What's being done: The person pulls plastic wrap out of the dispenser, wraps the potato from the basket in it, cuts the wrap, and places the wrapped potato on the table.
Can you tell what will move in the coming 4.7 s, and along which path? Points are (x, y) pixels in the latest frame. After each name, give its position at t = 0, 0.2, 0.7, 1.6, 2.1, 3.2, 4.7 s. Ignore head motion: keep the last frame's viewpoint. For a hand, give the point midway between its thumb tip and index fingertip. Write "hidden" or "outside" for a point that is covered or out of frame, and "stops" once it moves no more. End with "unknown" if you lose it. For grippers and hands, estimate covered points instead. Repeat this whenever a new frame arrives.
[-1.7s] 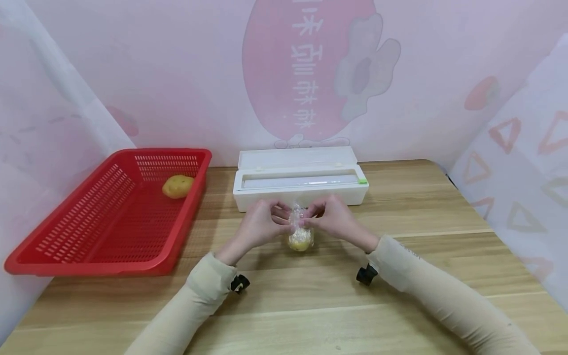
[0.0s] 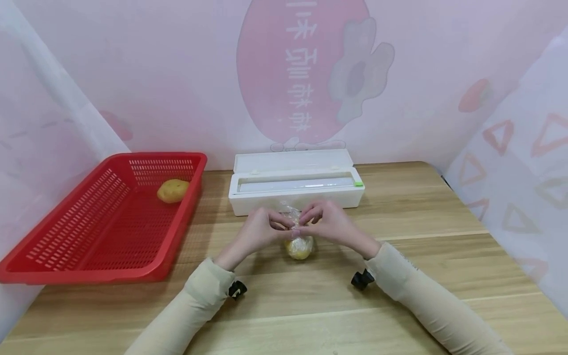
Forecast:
left hand: (287, 230) (287, 229) (287, 229) (290, 227) (287, 229) (291, 233) (277, 226)
right hand: (285, 229) (285, 228) (286, 227) (288, 228) (292, 233) (294, 232) (290, 245)

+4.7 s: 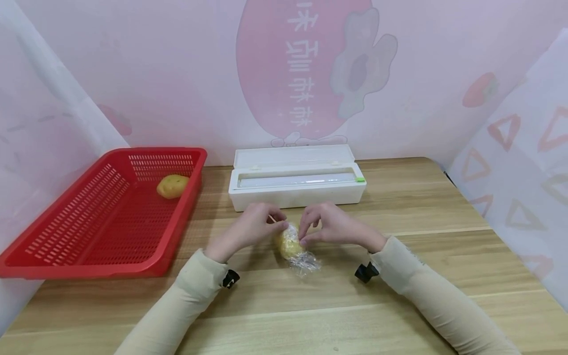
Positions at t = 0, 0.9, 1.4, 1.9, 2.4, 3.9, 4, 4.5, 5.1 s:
left hand: (277, 222) (278, 222) (273, 227) (274, 246) (273, 244) (278, 247) (278, 244) (279, 237) (275, 237)
right hand: (290, 241) (285, 236) (284, 234) (284, 233) (294, 246) (282, 229) (281, 229) (278, 231) (276, 240)

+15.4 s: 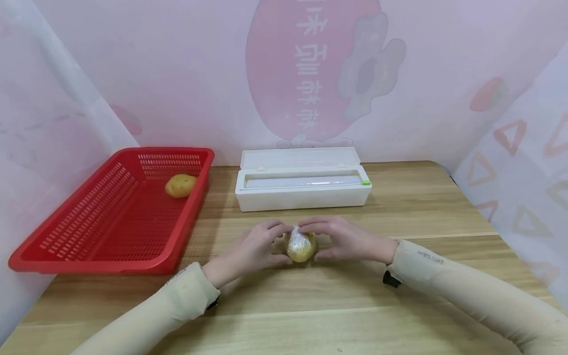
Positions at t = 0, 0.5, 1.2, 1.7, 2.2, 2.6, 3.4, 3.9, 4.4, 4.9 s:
yellow potato in plastic wrap: (301, 247) (300, 231) (303, 244) stops
left hand: (284, 245) (287, 225) (292, 238) (292, 243) (293, 248) stops
right hand: (297, 244) (296, 226) (299, 230) (298, 241) (293, 244) stops

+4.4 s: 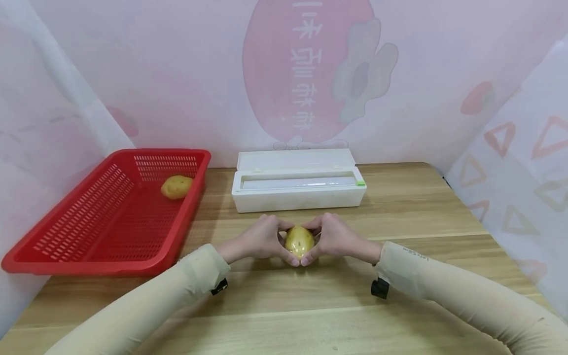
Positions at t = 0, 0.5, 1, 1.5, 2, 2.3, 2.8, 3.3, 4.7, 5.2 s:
yellow potato in plastic wrap: (299, 242) (299, 242) (299, 242) (300, 243) (300, 242) (300, 242) (304, 240) (316, 234) (381, 212) (384, 202)
left hand: (287, 252) (288, 250) (290, 246) (287, 241) (286, 244) (284, 241) (281, 235) (282, 235) (283, 238) (285, 239)
right hand: (288, 245) (289, 244) (291, 242) (287, 242) (287, 242) (287, 242) (292, 238) (302, 233) (367, 211) (372, 200)

